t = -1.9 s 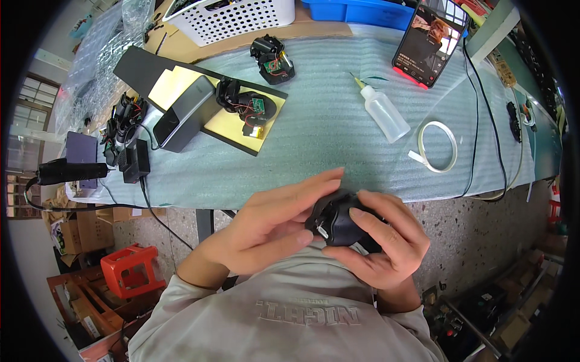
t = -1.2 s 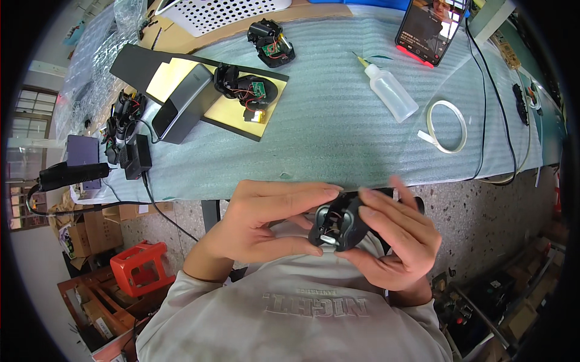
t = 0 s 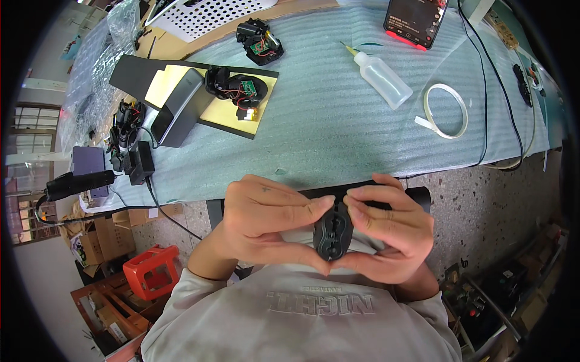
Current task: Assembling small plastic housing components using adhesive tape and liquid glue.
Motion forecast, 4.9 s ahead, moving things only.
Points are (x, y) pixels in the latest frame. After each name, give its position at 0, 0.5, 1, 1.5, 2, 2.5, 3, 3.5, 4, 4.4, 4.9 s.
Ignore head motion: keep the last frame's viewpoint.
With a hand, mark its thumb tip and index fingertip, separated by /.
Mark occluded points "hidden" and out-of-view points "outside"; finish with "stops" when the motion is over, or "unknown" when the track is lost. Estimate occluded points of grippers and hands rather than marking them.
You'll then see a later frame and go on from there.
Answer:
black plastic housing: (333, 230) (333, 211) (334, 216) (330, 226) (330, 227) (326, 211) (335, 230) (350, 214) (351, 207) (328, 207) (347, 142)
left hand: (318, 272)/(331, 198) (324, 238)/(332, 178) (316, 241)/(324, 184) (316, 258)/(327, 199) (313, 258)/(330, 205) (330, 242)/(328, 178) (323, 248)/(324, 223) (279, 237)/(313, 159) (333, 238)/(324, 148) (329, 230)/(347, 173) (353, 161)/(343, 118)
right hand: (332, 263)/(346, 214) (326, 242)/(352, 191) (334, 244)/(359, 200) (324, 255)/(346, 213) (326, 256)/(345, 217) (319, 233)/(347, 209) (330, 242)/(339, 200) (358, 245)/(357, 245) (336, 243)/(368, 218) (329, 239)/(364, 211) (439, 141)/(449, 129)

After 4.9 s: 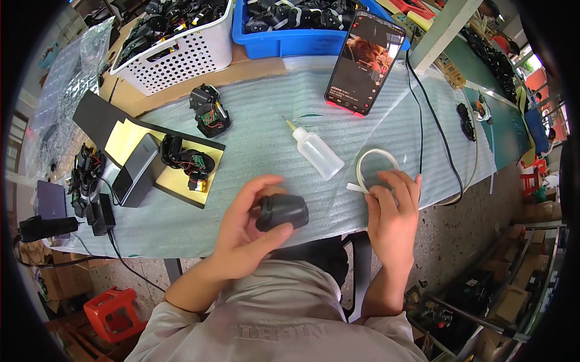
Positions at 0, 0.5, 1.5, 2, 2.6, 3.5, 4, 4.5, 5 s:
black plastic housing: (283, 213) (272, 198) (270, 205) (256, 211) (262, 228) (318, 287) (318, 266) (297, 265) (298, 248)
thin white tape roll: (379, 173) (331, 206) (326, 205) (318, 220) (338, 225) (368, 259) (360, 244) (346, 252) (362, 250)
left hand: (289, 228)/(279, 191) (275, 212)/(267, 175) (287, 210)/(271, 182) (241, 201)/(262, 196) (243, 213)/(272, 211) (314, 265)/(326, 260) (313, 280)/(332, 250) (280, 247)/(317, 241) (283, 241)/(305, 222)
right hand: (371, 197)/(380, 187) (310, 230)/(315, 228) (300, 227)/(307, 221) (302, 258)/(280, 234) (319, 262)/(293, 245) (343, 293)/(322, 292) (326, 288)/(319, 270) (341, 283)/(319, 280) (354, 282)/(331, 252)

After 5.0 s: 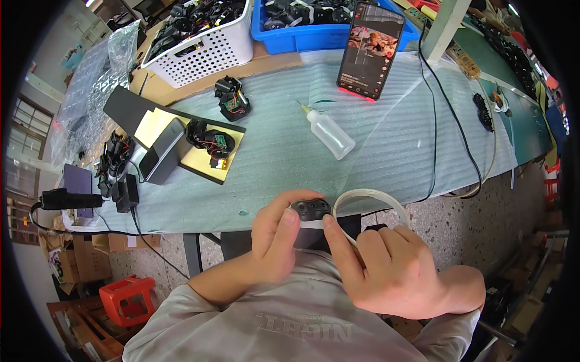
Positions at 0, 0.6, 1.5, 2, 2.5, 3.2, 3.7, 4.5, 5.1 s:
black plastic housing: (309, 221) (306, 217) (312, 220) (306, 221) (305, 241) (317, 269) (302, 282) (304, 261) (275, 297)
thin white tape roll: (372, 224) (383, 221) (381, 212) (377, 215) (372, 221) (365, 234) (364, 252) (366, 246) (349, 260)
left hand: (294, 210)/(318, 197) (309, 210)/(317, 200) (305, 198)/(325, 202) (301, 195)/(320, 210) (297, 208)/(326, 236) (311, 239)/(344, 228) (281, 279)/(332, 241) (314, 281)/(304, 242) (299, 308)/(249, 286)
right hand: (363, 261)/(340, 225) (366, 252)/(335, 226) (365, 248)/(341, 223) (368, 253)/(339, 227) (352, 257)/(336, 238) (351, 275)/(326, 253) (337, 296)/(330, 277) (340, 278)/(324, 268) (322, 298)/(313, 281)

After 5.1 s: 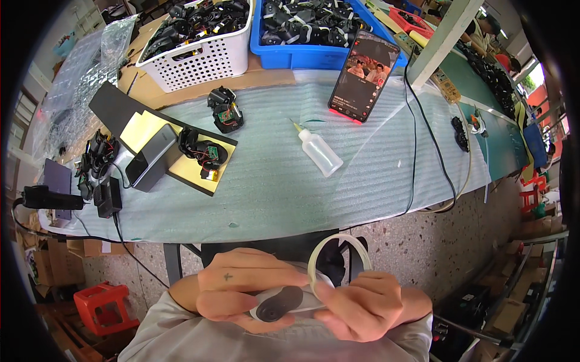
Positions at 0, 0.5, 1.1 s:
black plastic housing: (279, 304) (251, 320) (219, 232)
thin white tape roll: (340, 268) (326, 276) (406, 168)
left hand: (298, 314)/(258, 295) (290, 316)/(229, 337) (242, 235)/(200, 213)
right hand: (315, 304)/(310, 288) (301, 304)/(296, 295) (390, 168)/(396, 150)

